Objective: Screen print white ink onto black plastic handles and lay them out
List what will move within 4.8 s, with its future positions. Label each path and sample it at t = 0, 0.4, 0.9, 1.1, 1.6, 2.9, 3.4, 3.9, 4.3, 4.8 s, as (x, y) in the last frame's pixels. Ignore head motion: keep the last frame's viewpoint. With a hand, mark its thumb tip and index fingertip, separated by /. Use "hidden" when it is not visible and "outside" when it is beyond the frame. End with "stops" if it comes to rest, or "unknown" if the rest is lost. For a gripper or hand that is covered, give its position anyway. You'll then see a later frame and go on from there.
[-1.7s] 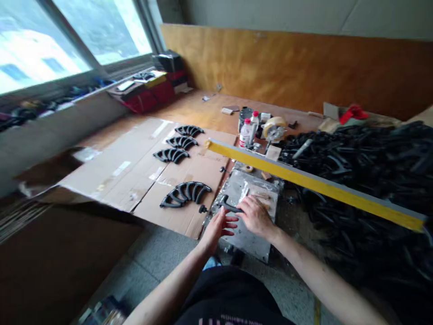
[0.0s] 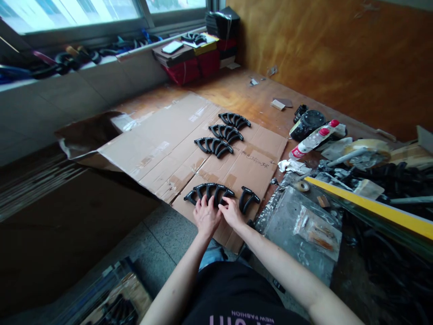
screen printing frame with yellow edge: (372, 209) (372, 209) (372, 209) (372, 209) (372, 209) (372, 209) (372, 209) (372, 209) (339, 209) (309, 251)
nested row of black handles: (210, 192) (208, 173) (203, 164) (202, 163) (201, 161) (206, 166) stops
black plastic handle: (192, 196) (192, 171) (187, 160) (187, 159) (186, 156) (200, 165) stops
black plastic handle: hidden hidden hidden hidden hidden hidden (421, 309) (333, 242) (334, 241) hidden
left hand: (219, 207)/(213, 197) (211, 188)/(209, 180) (206, 175)/(202, 164) (206, 174)/(203, 162) (202, 168)/(200, 158) (253, 209)/(246, 200) (244, 217)/(235, 203) (279, 214)/(273, 200) (343, 204)/(333, 190) (303, 230)/(287, 211)
right hand: (221, 205)/(223, 197) (208, 191)/(214, 184) (204, 182)/(208, 174) (203, 181)/(207, 173) (203, 178)/(207, 171) (351, 266)/(341, 256) (395, 299)/(390, 292) (312, 225)/(310, 222) (309, 237)/(311, 220) (376, 227)/(394, 215)

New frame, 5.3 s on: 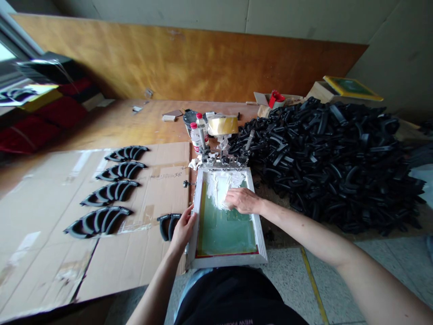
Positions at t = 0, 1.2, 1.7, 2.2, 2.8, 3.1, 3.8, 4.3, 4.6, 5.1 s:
screen printing frame with yellow edge: (227, 215) (230, 179) (230, 179) (230, 179) (229, 215) (227, 217) (226, 216) (227, 219) (228, 209) (230, 180)
small wooden squeegee: (228, 198) (228, 157) (228, 157) (228, 157) (228, 157) (225, 171) (227, 192) (226, 168) (229, 156) (229, 156)
black plastic handle: hidden (227, 196) (152, 232) (158, 231) stops
black plastic handle: hidden hidden hidden (245, 191) hidden hidden hidden hidden hidden (197, 225)
left hand: (196, 213)/(194, 206) (200, 191)/(203, 189) (160, 227)/(164, 238) unknown
right hand: (231, 201)/(230, 203) (231, 200)/(232, 197) (273, 185)/(271, 184) (253, 195)/(250, 190) unknown

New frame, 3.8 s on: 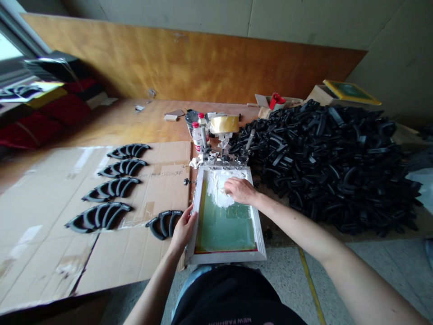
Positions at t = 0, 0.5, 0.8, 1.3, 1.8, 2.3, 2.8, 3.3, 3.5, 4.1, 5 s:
screen printing frame with yellow edge: (225, 212) (227, 214) (228, 203) (232, 173) (232, 173) (232, 173) (231, 175) (231, 190) (232, 183) (225, 212) (226, 215)
small wooden squeegee: (227, 190) (227, 166) (230, 154) (230, 154) (230, 154) (230, 154) (230, 154) (230, 154) (230, 154) (228, 169) (226, 177)
black plastic handle: hidden hidden hidden (198, 221) (150, 235) hidden hidden hidden hidden (148, 236) (148, 236)
black plastic handle: hidden hidden hidden hidden (299, 198) (266, 190) (224, 194) (225, 196) (226, 197) hidden hidden
right hand: (228, 195)/(227, 196) (230, 168)/(227, 156) (257, 172)/(255, 173) (231, 218)/(227, 218) (302, 202)/(294, 201) (273, 193)/(271, 191) (231, 197)/(227, 194) (234, 207)/(232, 207) (242, 189)/(240, 183) (229, 174)/(226, 167) (223, 184)/(219, 175)

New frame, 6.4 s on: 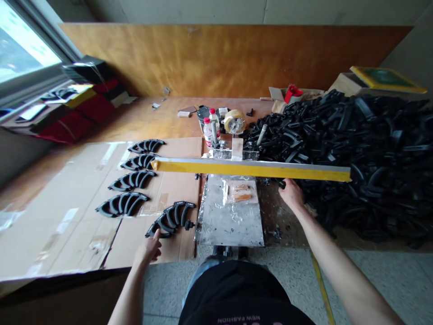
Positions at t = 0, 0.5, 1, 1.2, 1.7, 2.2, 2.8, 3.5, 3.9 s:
screen printing frame with yellow edge: (245, 168) (241, 163) (235, 208) (235, 209) (235, 209) (235, 209) (244, 166) (257, 157) (257, 157)
small wooden squeegee: (237, 149) (237, 149) (237, 149) (237, 149) (237, 189) (235, 168) (238, 148) stops
black plastic handle: (160, 226) (160, 226) (160, 226) (160, 226) (160, 226) (160, 226) (160, 226) (160, 226) (151, 232)
black plastic handle: (155, 231) (155, 231) (154, 231) (154, 231) (154, 231) (154, 231) (154, 231) (154, 231) (143, 241)
black plastic handle: (282, 184) (235, 190) hidden hidden hidden hidden (236, 190) (144, 253) (151, 248)
left hand: (162, 224)/(163, 237) (182, 156)/(197, 159) (195, 191)/(202, 191) (206, 205)/(203, 196) (207, 206)/(206, 200) (204, 203)/(203, 196) (191, 166)/(199, 164) (146, 246)/(163, 250) (152, 243)/(161, 252)
right hand: (279, 188)/(278, 184) (240, 195)/(235, 190) (268, 171)/(268, 168) (250, 165)/(253, 152) (238, 193)/(238, 194) (234, 173)/(231, 164) (246, 193)/(244, 188) (176, 224)/(174, 221) (167, 221)/(173, 216)

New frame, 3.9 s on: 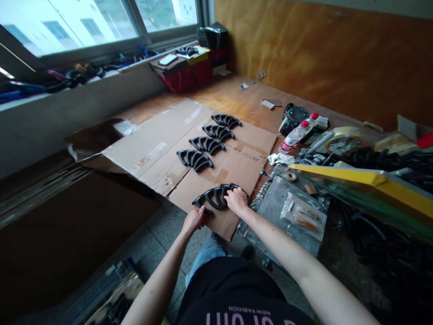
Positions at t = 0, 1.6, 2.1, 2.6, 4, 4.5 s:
screen printing frame with yellow edge: (362, 191) (362, 191) (362, 191) (362, 191) (291, 230) (287, 228)
small wooden squeegee: (340, 174) (340, 174) (340, 174) (340, 174) (340, 174) (316, 220)
black plastic handle: (216, 196) (188, 177) stops
black plastic handle: (209, 198) (182, 174) (183, 176) stops
black plastic handle: (202, 201) (176, 172) (177, 174) stops
black plastic handle: (202, 209) (169, 170) hidden hidden (183, 180) (183, 180)
left hand: (204, 206)/(207, 217) (187, 190)/(183, 178) (238, 205)/(240, 192) (255, 215)/(252, 204) (281, 213)/(271, 197) (274, 211)/(268, 200)
right hand: (224, 197)/(227, 195) (184, 197)/(183, 191) (358, 250)/(348, 240) (386, 269)/(378, 258) (351, 203)/(367, 188) (319, 224)/(316, 226)

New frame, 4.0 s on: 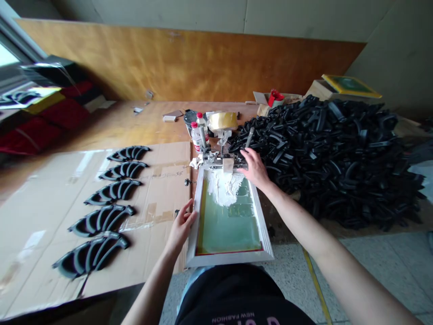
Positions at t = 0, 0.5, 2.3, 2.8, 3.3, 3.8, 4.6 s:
screen printing frame with yellow edge: (229, 213) (228, 212) (218, 174) (228, 171) (227, 213) (227, 211) (232, 182)
small wooden squeegee: (228, 166) (231, 195) (229, 152) (229, 152) (229, 166) (231, 193) (229, 153)
black plastic handle: hidden hidden (275, 191) (226, 194) hidden hidden hidden
right hand: (241, 168)/(241, 153) (233, 197)/(231, 199) (276, 198)/(275, 195) (226, 198)/(227, 199) (236, 171)/(234, 159) (232, 197)/(230, 199) (255, 170)/(254, 167)

